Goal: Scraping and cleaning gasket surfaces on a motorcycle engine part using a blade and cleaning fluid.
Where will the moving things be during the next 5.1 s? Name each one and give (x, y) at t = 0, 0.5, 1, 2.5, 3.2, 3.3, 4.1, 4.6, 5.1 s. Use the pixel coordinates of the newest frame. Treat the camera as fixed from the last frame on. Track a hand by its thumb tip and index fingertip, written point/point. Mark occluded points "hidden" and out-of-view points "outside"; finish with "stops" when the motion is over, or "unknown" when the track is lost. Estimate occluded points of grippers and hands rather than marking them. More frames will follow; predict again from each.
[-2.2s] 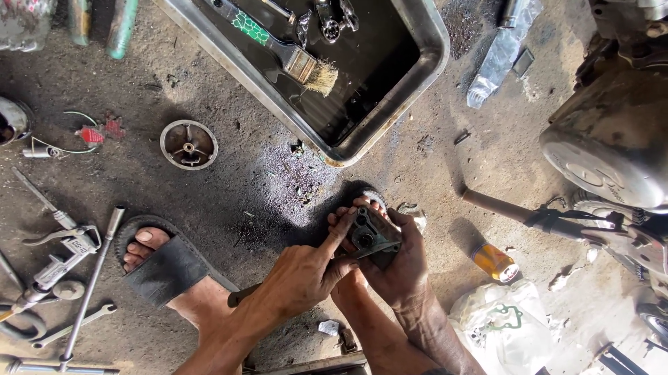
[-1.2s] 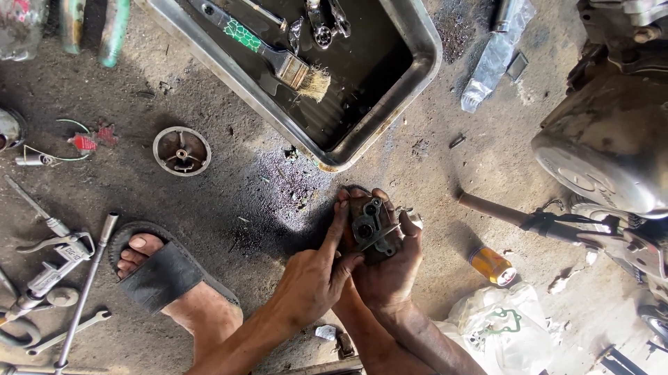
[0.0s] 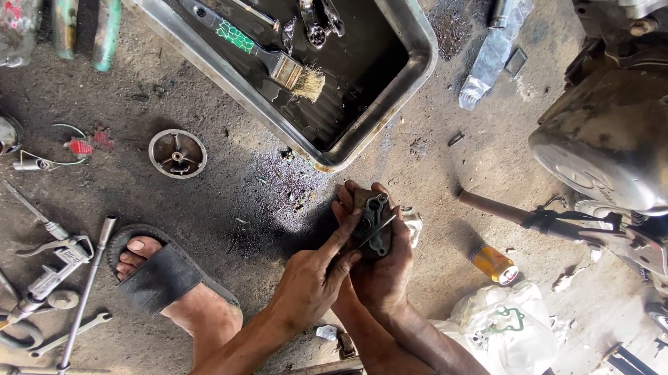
small finned metal engine cover: (373, 223) (372, 224) (368, 220) (384, 215) (376, 221) (380, 221) (375, 217) (377, 229) (384, 223)
scraping knife with dark handle: (360, 246) (357, 247) (359, 244) (365, 245) (350, 234) (348, 241) (356, 240) (338, 232) (364, 260)
left hand: (357, 261)/(357, 214) (350, 261)/(358, 221) (352, 261)/(345, 210) (347, 282)/(358, 242) (339, 265)/(343, 222) (335, 266)/(342, 224) (341, 271)/(348, 233) (324, 257)/(324, 212) (343, 294)/(364, 247)
right hand: (397, 211)/(373, 182) (394, 213)/(370, 186) (402, 216)/(382, 183) (424, 219)/(406, 191) (407, 213)/(384, 191) (414, 210)/(385, 189) (390, 220)/(379, 201) (405, 203)/(377, 192) (418, 203)/(384, 197)

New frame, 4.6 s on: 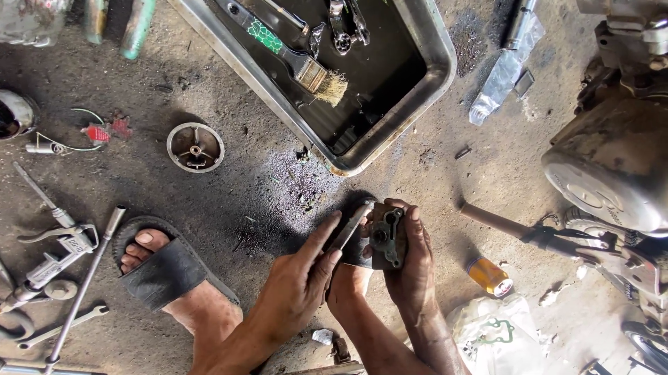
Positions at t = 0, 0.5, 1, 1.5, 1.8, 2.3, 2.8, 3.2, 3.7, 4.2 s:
small finned metal engine cover: (387, 236) (394, 231) (391, 230) (382, 231) (382, 237) (389, 228) (383, 232) (387, 231) (403, 220) (482, 171)
scraping knife with dark handle: (342, 237) (368, 267) (375, 258) (367, 260) (350, 248) (370, 262) (365, 259) (375, 250) (321, 310) outside
left hand: (336, 261)/(338, 217) (353, 298)/(375, 253) (357, 306)/(373, 261) (354, 299)/(364, 246) (349, 279)/(354, 219) (351, 312)/(368, 256) (354, 301)/(366, 248) (352, 301)/(368, 247) (350, 299)/(374, 250) (122, 119)/(66, 102)
right hand: (417, 213)/(388, 200) (428, 213)/(395, 205) (422, 223)/(398, 213) (410, 222)/(384, 207) (407, 226)/(378, 214) (422, 222)/(396, 205) (406, 237)/(388, 218) (419, 220)/(392, 205) (407, 228)/(400, 194) (499, 161)/(462, 154)

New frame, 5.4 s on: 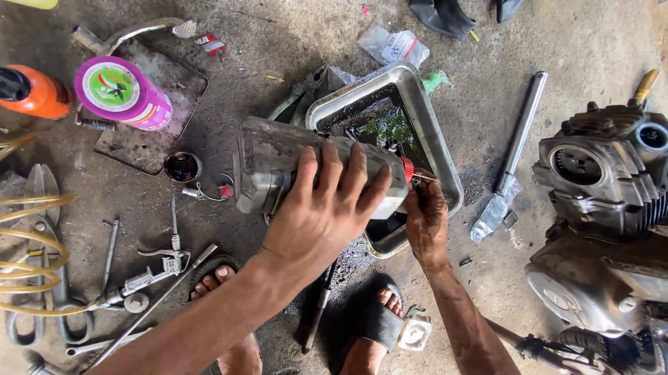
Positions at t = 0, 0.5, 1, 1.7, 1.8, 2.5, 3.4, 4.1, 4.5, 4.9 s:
small finned metal engine cover: (421, 183) (416, 193) (414, 183) (426, 184) (429, 183) (424, 183) (416, 195) (413, 220) (415, 192) (415, 189)
grey plastic bottle with red cap: (313, 172) (307, 178) (304, 186) (312, 193) (314, 196) (319, 200) (317, 202) (315, 201) (321, 204) (315, 205)
left hand: (338, 188)/(380, 158) (329, 194)/(372, 164) (327, 201)/(358, 170) (329, 200)/(364, 173) (329, 208)/(367, 177) (345, 213)/(372, 183) (342, 212)/(367, 178) (341, 207)/(366, 176) (349, 215)/(371, 182) (348, 214)/(365, 182)
right hand: (408, 192)/(410, 173) (439, 181)/(410, 176) (402, 197)/(416, 163) (411, 206)/(433, 170) (406, 207)/(435, 170) (419, 194)/(423, 184) (403, 196)/(407, 185) (413, 203)/(400, 186) (429, 190)/(409, 174) (407, 206)/(406, 185)

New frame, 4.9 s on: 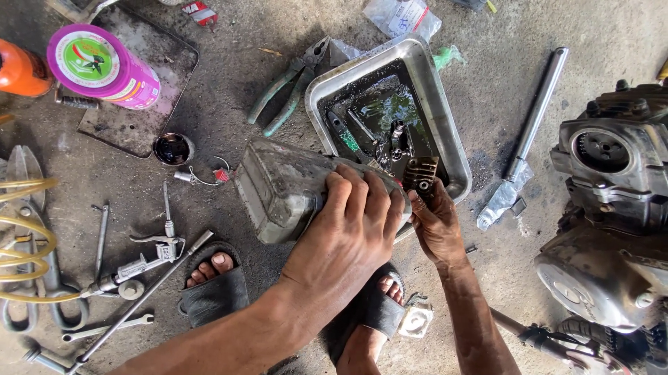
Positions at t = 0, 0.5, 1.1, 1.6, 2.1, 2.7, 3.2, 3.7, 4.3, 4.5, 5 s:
small finned metal engine cover: (421, 179) (419, 181) (414, 171) (415, 175) (420, 184) (423, 187) (414, 176) (409, 161) (403, 184) (408, 180) (408, 168)
grey plastic bottle with red cap: (315, 194) (319, 176) (328, 182) (328, 182) (321, 175) (331, 182) (321, 180) (307, 225) outside outside (19, 262)
metal air blow gun with coiled yellow hose: (155, 257) (155, 257) (155, 257) (155, 257) (155, 257) (155, 257) (155, 257) (155, 257) (155, 257) (155, 257) (179, 248)
left hand: (350, 206)/(369, 172) (348, 186)/(374, 154) (353, 189)/(384, 162) (363, 196)/(389, 164) (350, 183)/(376, 153) (358, 200)/(382, 168) (343, 182)/(375, 159) (342, 225)/(348, 191) (105, 261)/(4, 274) (107, 240)/(17, 249) (161, 269)/(174, 229)
right hand: (412, 197)/(412, 175) (416, 197)/(413, 168) (427, 192)/(414, 171) (423, 189)/(418, 174) (428, 186)/(423, 179) (437, 188)/(413, 176) (399, 208)/(415, 165) (412, 182)/(415, 151) (409, 196)/(406, 184) (408, 198)/(418, 154) (417, 170)/(415, 145)

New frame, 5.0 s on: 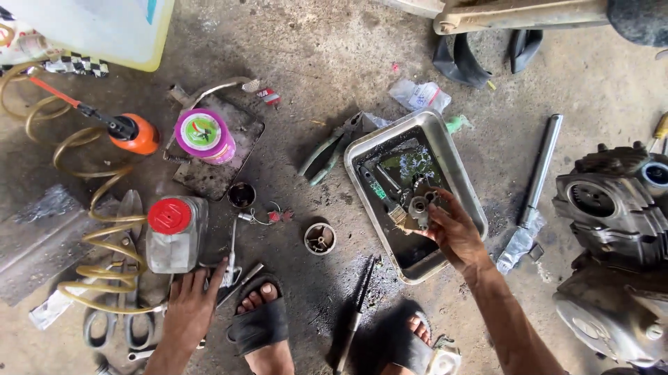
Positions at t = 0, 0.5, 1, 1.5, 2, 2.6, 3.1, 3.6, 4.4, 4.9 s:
small finned metal engine cover: (426, 207) (349, 99) (278, 74) (269, 68) (276, 82) (288, 81) (288, 80) (280, 79) (286, 80) (282, 97)
metal air blow gun with coiled yellow hose: (224, 276) outside (225, 117) (230, 115) (215, 105) (202, 111) (208, 110) (198, 109) (191, 103) (143, 112)
left hand: (206, 296)/(223, 259) outside (248, 126)/(225, 79) (252, 127)/(238, 81) (237, 107)/(228, 82) (232, 119)/(219, 88) (235, 124)/(234, 99) (232, 117)/(232, 96) (225, 115)/(222, 97) (191, 129)/(180, 94)
right hand: (434, 209)/(431, 188) (351, 90)/(348, 78) (301, 55)/(282, 54) (287, 40)/(262, 44) (289, 48)/(279, 52) (296, 60)/(286, 64) (279, 49)/(282, 68) (287, 57)/(285, 70) (290, 56)/(275, 69) (292, 67)/(272, 81)

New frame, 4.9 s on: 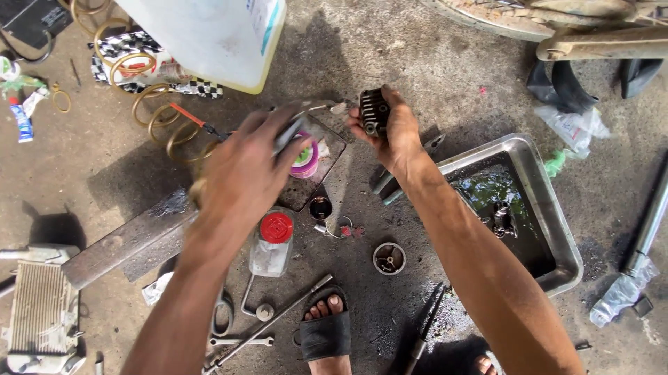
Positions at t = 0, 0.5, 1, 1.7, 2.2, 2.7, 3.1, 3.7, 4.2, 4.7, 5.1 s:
small finned metal engine cover: (374, 112) (412, 185) (383, 247) (387, 299) (376, 249) (358, 266) (369, 300) (507, 347) (477, 341) (482, 359) outside
scraping knife with dark handle: (427, 327) (427, 327) (427, 327) (427, 327) (427, 327) (427, 327) (427, 327) (427, 320) (454, 300) (504, 309) (507, 323)
metal air blow gun with coiled yellow hose: (288, 133) (180, 331) (218, 337) stops
left hand: (306, 143)/(299, 112) (212, 330)/(219, 322) (291, 345)/(287, 330) (361, 329)/(363, 323) (360, 318)/(359, 306) (333, 315)/(334, 291) (358, 326)/(354, 305) (426, 332)/(409, 313) (409, 319)/(419, 316) (462, 360)/(457, 311) outside/(469, 336)
right hand: (388, 85)/(366, 97) (425, 204)/(417, 170) (395, 281)/(395, 270) (390, 310)/(393, 322) (380, 265)/(382, 260) (368, 278)/(369, 274) (406, 311)/(406, 244) (531, 332)/(517, 314) (482, 328)/(471, 311) (480, 369)/(468, 324) outside/(480, 348)

